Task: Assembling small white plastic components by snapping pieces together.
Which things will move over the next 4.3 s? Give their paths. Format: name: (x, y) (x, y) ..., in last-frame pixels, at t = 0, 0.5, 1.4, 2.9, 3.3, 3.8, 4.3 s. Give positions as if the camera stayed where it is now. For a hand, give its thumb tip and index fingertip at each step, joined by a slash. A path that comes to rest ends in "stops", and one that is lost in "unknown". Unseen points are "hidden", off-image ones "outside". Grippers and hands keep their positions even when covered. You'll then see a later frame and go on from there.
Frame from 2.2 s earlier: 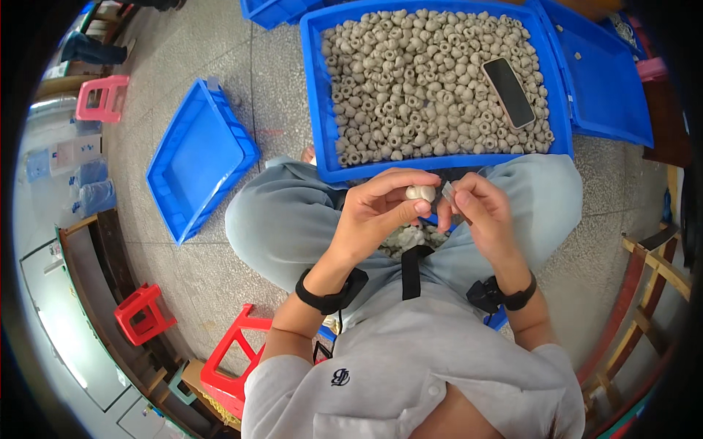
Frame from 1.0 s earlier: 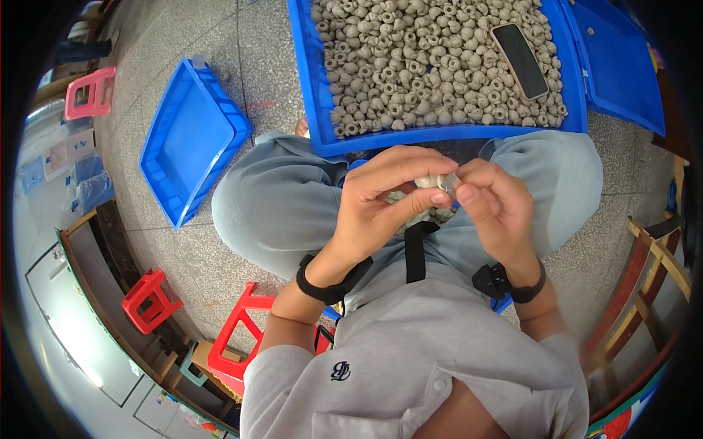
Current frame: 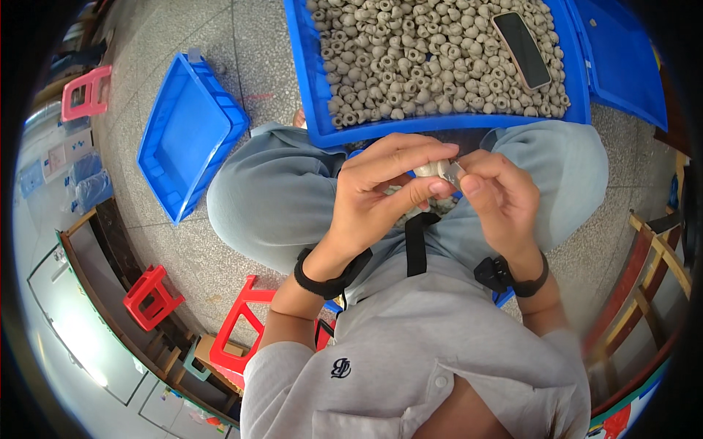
small metal scraping blade: (456, 175) (447, 173) (457, 179) hidden (470, 172) (463, 178) (466, 173)
small off-white plastic figurine: (434, 169) (428, 168) (435, 172) (362, 160) (426, 169) (440, 172) (442, 166)
left hand: (440, 188)/(447, 151) (438, 184)/(442, 147) (442, 188)/(450, 150) (356, 157)/(362, 129) (431, 188)/(440, 149) (440, 188)/(450, 144) (442, 187)/(450, 143)
right hand: (465, 182)/(461, 181) (458, 181)/(451, 175) (470, 185)/(459, 187) (503, 158)/(490, 172) (487, 173)/(472, 183) (474, 180)/(464, 189) (477, 174)/(466, 183)

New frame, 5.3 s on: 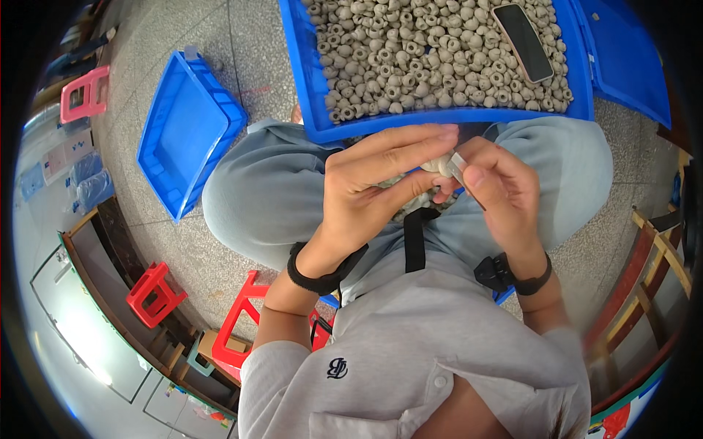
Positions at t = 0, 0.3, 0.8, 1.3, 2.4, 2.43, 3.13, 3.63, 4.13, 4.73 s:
small metal scraping blade: (460, 171) (463, 170) (460, 167) (452, 160) (453, 149) (459, 146) hidden hidden hidden (526, 238)
small off-white plastic figurine: (439, 165) (439, 162) (439, 161) (436, 156) (434, 147) (433, 144) (379, 209) (273, 285) (341, 218) (423, 220)
left hand: (438, 183)/(447, 140) (437, 180)/(445, 137) (437, 177)/(446, 136) (435, 169)/(446, 131) (429, 153)/(435, 128) (431, 154)/(435, 131) (390, 214)/(400, 190) (300, 293)/(245, 267) (355, 220)/(359, 192) (431, 233)/(442, 198)
right hand: (471, 175)/(458, 181) (473, 174)/(459, 179) (471, 172)/(456, 179) (463, 170)/(452, 174) (463, 154)/(453, 152) (465, 152)/(455, 150) (583, 167)/(566, 171) (592, 168)/(576, 171) (579, 188)/(568, 187) (534, 241)/(521, 235)

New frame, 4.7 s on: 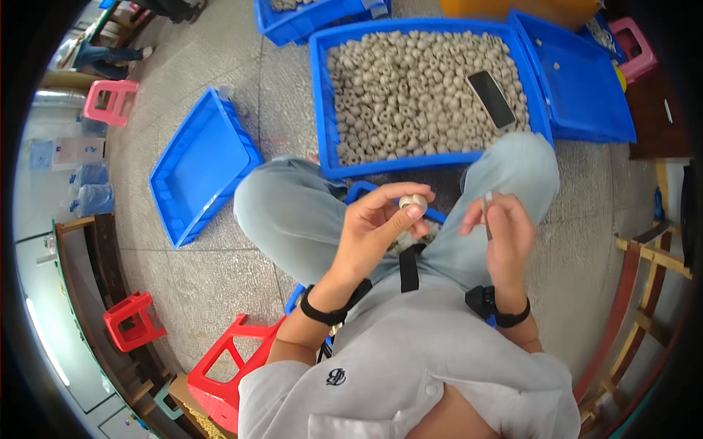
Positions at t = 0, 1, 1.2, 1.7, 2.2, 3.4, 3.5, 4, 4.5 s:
small metal scraping blade: (487, 209) (532, 192) (530, 190) (525, 183) (520, 178) (498, 194) (502, 204) (471, 211) (454, 210)
small off-white plastic figurine: hidden hidden hidden hidden hidden (448, 127) (465, 165) (428, 207) (431, 193)
left hand: (419, 211)/(425, 189) (422, 155)/(408, 130) (432, 162)/(416, 135) (426, 156)/(414, 151) (404, 104)/(413, 109) (455, 128)/(456, 108) (473, 174)/(478, 156) (439, 218)/(439, 191) (434, 209)/(437, 180)
right hand: (492, 207)/(483, 208) (535, 199)/(526, 202) (529, 206)/(522, 210) (533, 188)/(526, 191) (525, 184)/(517, 191) (504, 196)/(494, 203) (508, 207)/(493, 211) (478, 211)/(465, 223) (460, 200)/(449, 213)

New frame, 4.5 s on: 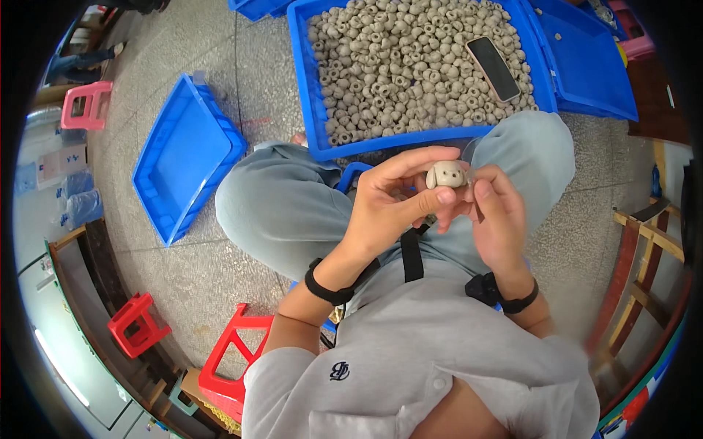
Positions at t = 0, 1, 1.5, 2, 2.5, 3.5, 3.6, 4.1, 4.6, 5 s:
small metal scraping blade: (473, 192) (464, 211) (463, 210) (461, 206) (457, 204) (444, 186) (444, 182) hidden hidden hidden
small off-white plastic figurine: (448, 175) (438, 198) (440, 198) (437, 199) (436, 196) (424, 183) (426, 183) (423, 184) stops
left hand: (454, 195)/(454, 159) (443, 217)/(444, 176) (443, 214)/(446, 176) (445, 216)/(440, 177) (444, 213)/(438, 177) (430, 195)/(428, 166) (431, 193)/(432, 165) (315, 161)/(328, 160) (399, 174)/(405, 165) (430, 182)/(435, 173)
right hand: (481, 182)/(467, 195) (478, 214)/(461, 214) (476, 216)/(458, 215) (471, 218)/(458, 215) (465, 212)/(458, 209) (451, 192)/(449, 192) (450, 193)/(449, 195) (526, 149)/(519, 157) (523, 147)/(514, 156) (515, 151)/(509, 159)

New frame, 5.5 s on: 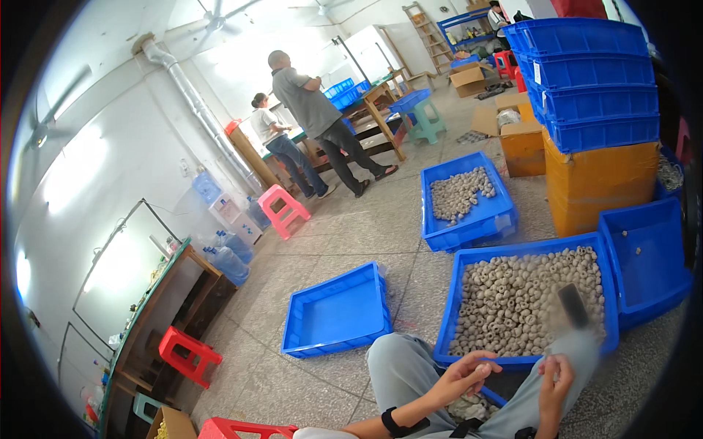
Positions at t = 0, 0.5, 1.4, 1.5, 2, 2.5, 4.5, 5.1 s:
small metal scraping blade: hidden (520, 378) (488, 379) stops
left hand: (487, 364)/(495, 357) (493, 374)/(500, 363) (478, 384)/(486, 366) stops
right hand: (552, 358)/(546, 366) (526, 376)/(520, 385) (492, 380)/(487, 384) stops

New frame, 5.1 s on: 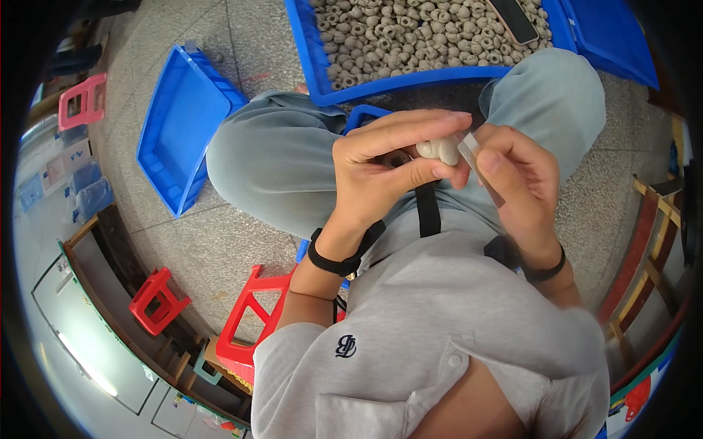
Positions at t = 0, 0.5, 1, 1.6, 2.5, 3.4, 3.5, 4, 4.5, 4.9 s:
small metal scraping blade: (470, 151) (466, 161) (465, 158) (518, 125) (580, 115) (462, 142) (461, 141) (460, 142) (458, 144) (451, 143)
small off-white plastic figurine: (439, 149) (439, 153) (439, 151) (441, 133) hidden hidden hidden hidden hidden hidden
small off-white plastic figurine: (397, 159) (397, 163) (398, 160) (412, 122) (425, 89) (435, 137) stops
left hand: (452, 170)/(453, 121) (455, 178)/(456, 124) (454, 172)/(454, 122) (448, 144)/(449, 121) (431, 62)/(421, 45) (443, 155)/(451, 117) stops
right hand: (481, 162)/(471, 170) (481, 172)/(475, 181) (478, 172)/(471, 181) (531, 126)/(510, 149) (588, 113)/(574, 123) (473, 147)/(465, 158) (473, 146)/(466, 159) (470, 150)/(462, 162) (468, 153)/(458, 163) (463, 153)/(452, 162)

